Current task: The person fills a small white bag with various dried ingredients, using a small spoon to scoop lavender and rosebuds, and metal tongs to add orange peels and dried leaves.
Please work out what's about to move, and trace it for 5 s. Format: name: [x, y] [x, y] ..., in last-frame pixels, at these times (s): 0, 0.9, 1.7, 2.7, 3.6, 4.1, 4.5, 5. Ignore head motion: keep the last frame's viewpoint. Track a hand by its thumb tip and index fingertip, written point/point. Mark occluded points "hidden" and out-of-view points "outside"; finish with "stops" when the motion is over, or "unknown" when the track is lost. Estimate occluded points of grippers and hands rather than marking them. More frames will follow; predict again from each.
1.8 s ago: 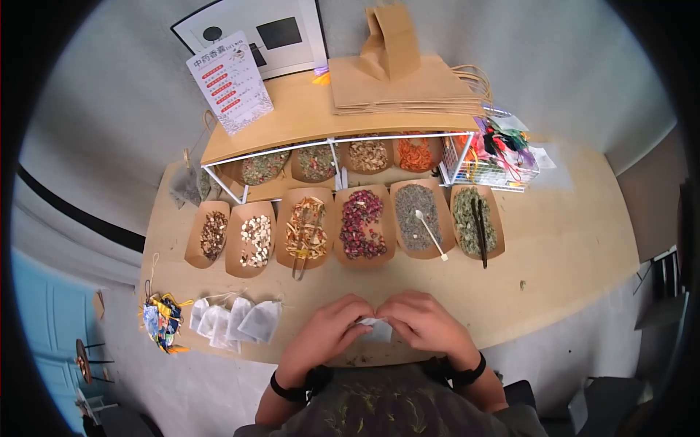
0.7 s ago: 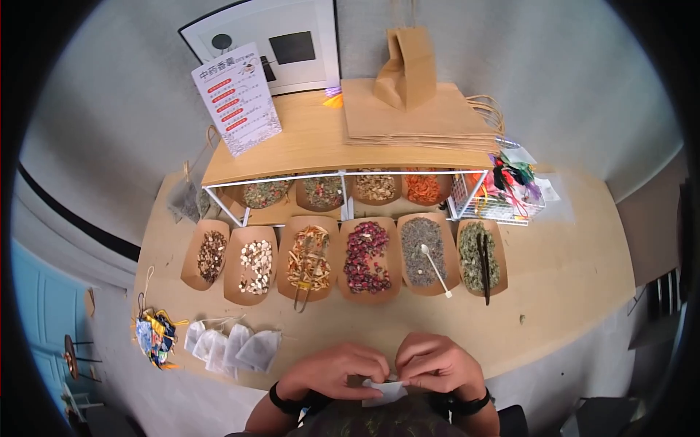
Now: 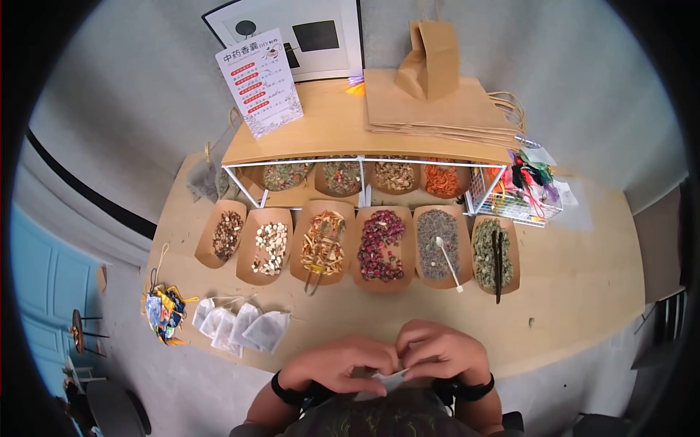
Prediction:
small white drawstring bag: [383, 385] [423, 309] [507, 251] [508, 239] [512, 243] [514, 244] [520, 244] [484, 263]
left hand: [380, 395]/[383, 381] [426, 341]/[423, 332] [360, 347]/[358, 312] [347, 355]/[346, 327] [347, 360]/[348, 337] [347, 362]/[349, 339] [352, 363]/[354, 340] [376, 360]/[382, 329]
right hand: [406, 378]/[405, 369] [395, 338]/[420, 281] [523, 265]/[523, 241] [525, 244]/[519, 226] [535, 245]/[526, 228] [536, 246]/[529, 225] [534, 261]/[527, 234] [467, 290]/[479, 249]

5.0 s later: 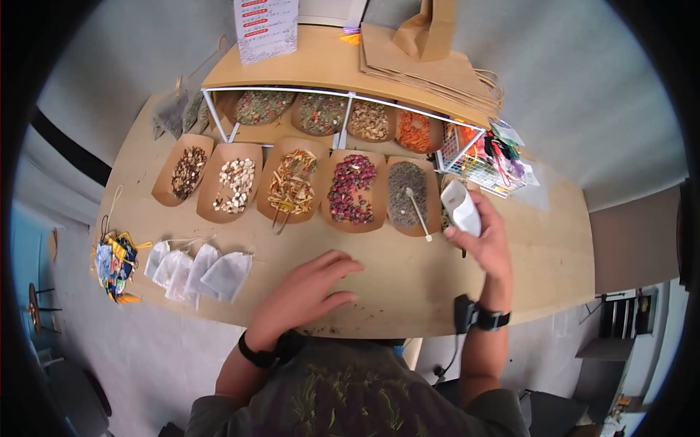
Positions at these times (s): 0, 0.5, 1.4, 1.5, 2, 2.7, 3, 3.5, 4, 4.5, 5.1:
small white drawstring bag: [462, 210] [346, 245] [140, 210] [143, 211] stops
small white drawstring bag: [226, 275] [226, 275] [226, 275] [226, 275] [240, 271] [347, 288] [351, 296] [352, 308] [357, 334] [388, 274] [437, 262]
left hand: [353, 302]/[359, 267] [348, 261]/[353, 240] [133, 216]/[127, 203] [132, 214]/[122, 199] [235, 259]/[237, 245] [338, 280]/[338, 267] [338, 288]/[350, 277] [346, 306]/[348, 298] [359, 347]/[355, 332] [387, 301]/[385, 292] [347, 285]/[344, 266]
right hand: [445, 234]/[456, 197] [366, 257]/[368, 235] [376, 283]/[374, 277] [376, 284]/[375, 278] [378, 281]/[377, 275] [364, 282]/[363, 267] [374, 282]/[368, 274] [365, 309]/[367, 300] [374, 319]/[369, 314] [348, 308]/[366, 240] [445, 279]/[442, 244]

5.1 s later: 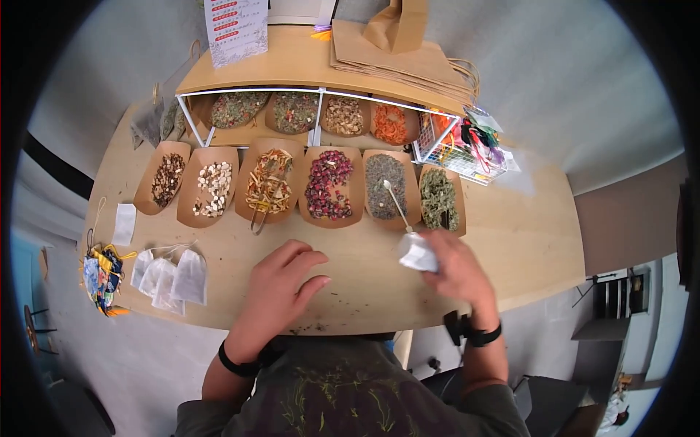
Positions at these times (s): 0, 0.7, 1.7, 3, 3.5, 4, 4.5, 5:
small white drawstring bag: [418, 252] [455, 189] [466, 212] [124, 215] [126, 227] stops
small white drawstring bag: [189, 276] [189, 276] [189, 276] [189, 276] [205, 273] [332, 293] [323, 287] [327, 296]
left hand: [326, 280]/[322, 261] [297, 294]/[293, 277] [315, 298]/[313, 280] [129, 221]/[119, 205] [203, 264]/[199, 248] [333, 278]/[327, 270] [326, 280]/[322, 273] [325, 282]/[323, 276]
right hand: [427, 269]/[422, 234] [473, 197]/[466, 180] [457, 227]/[471, 199] [360, 300]/[354, 268] [359, 299]/[352, 277] [348, 279]/[346, 270] [457, 223]/[464, 219] [446, 224]/[450, 227]

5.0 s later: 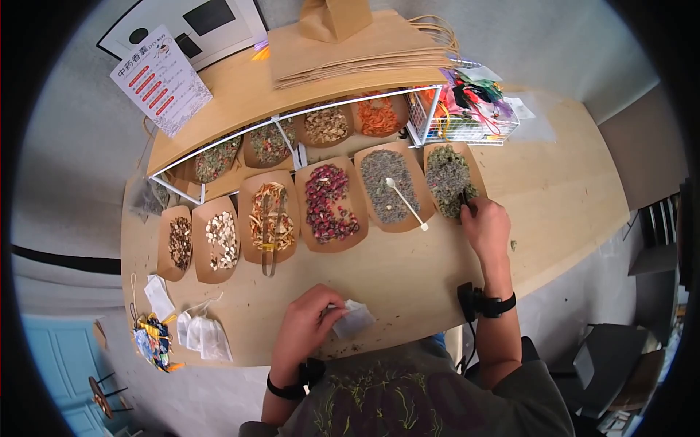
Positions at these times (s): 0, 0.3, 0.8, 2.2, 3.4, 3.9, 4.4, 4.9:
small white spoon: [407, 203] [407, 203] [407, 203] [452, 179] [429, 194] [418, 187] [400, 192] [398, 189]
right hand: [464, 208]/[470, 209] [468, 206]/[474, 208] [473, 205]/[480, 203] [459, 198]/[461, 196] [436, 215]/[440, 217] [432, 209]/[434, 210] [414, 206]/[415, 206] [412, 201]/[413, 201]

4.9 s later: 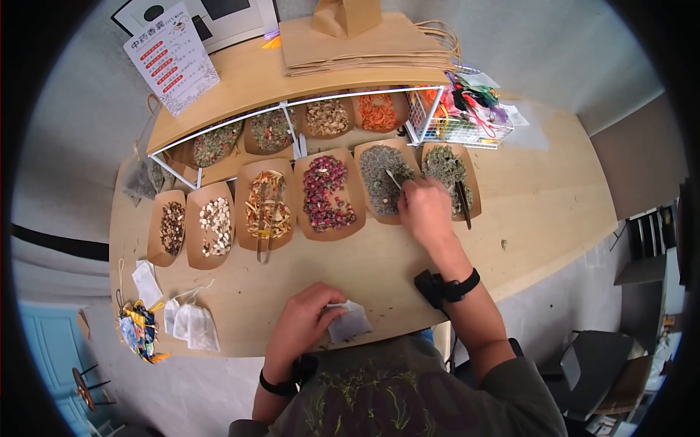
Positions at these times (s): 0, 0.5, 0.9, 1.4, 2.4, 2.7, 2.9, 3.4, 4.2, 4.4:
small white drawstring bag: [349, 321] [348, 323] [349, 323] [350, 324] [350, 325] [346, 320] [342, 319] [323, 300] [325, 309] [334, 310]
small white spoon: [396, 182] [409, 178] [423, 186] [454, 194] [448, 174] [454, 171] [419, 176] [404, 198] stops
left hand: [343, 311]/[339, 301] [343, 313]/[339, 303] [345, 313]/[342, 303] [344, 313]/[342, 303] [346, 315]/[343, 305] [339, 311]/[336, 302] [338, 313]/[334, 304] [325, 302]/[313, 294] [315, 305]/[317, 303] [329, 312]/[325, 305]
right hand: [409, 195]/[410, 195] [420, 191]/[423, 191] [441, 199]/[442, 198] [472, 201]/[471, 199] [465, 177]/[464, 173] [462, 182]/[462, 179] [430, 189]/[430, 185] [344, 301]/[339, 284] [349, 306]/[330, 301] [351, 300]/[334, 299]

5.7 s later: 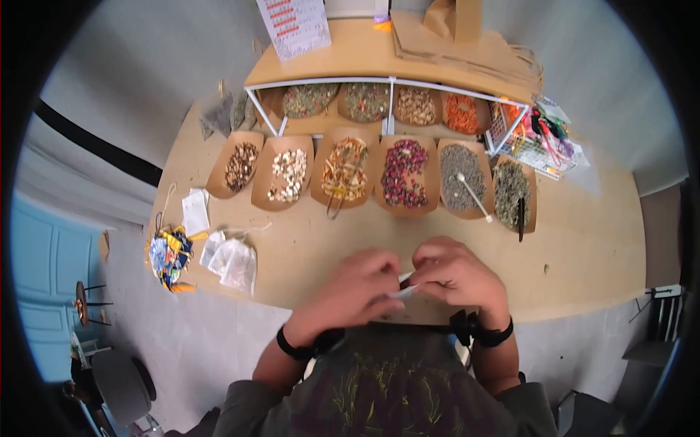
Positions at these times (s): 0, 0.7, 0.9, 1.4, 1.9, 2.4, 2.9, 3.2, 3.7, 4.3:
small white drawstring bag: [404, 287] [405, 235] [394, 227] [409, 172] [410, 150] [394, 206] [197, 218] [192, 211] stops
small white drawstring bag: [240, 267] [240, 267] [240, 267] [240, 267] [240, 267] [240, 267] [240, 267] [240, 267] [245, 271] [367, 270]
left hand: [397, 304]/[392, 287] [411, 262]/[399, 251] [408, 249]/[394, 238] [367, 264]/[352, 244] [359, 268]/[347, 253] [376, 253]/[362, 221] [196, 207]/[187, 194] [197, 210]/[185, 196] [238, 256]/[234, 247] [358, 267]/[349, 252]
right hand: [418, 293]/[414, 284] [383, 274]/[412, 206] [389, 262]/[398, 211] [438, 168]/[422, 151] [439, 147]/[421, 133] [389, 240]/[399, 177] [413, 288]/[411, 239] [426, 297]/[418, 257] [437, 291]/[430, 263] [385, 269]/[385, 258]

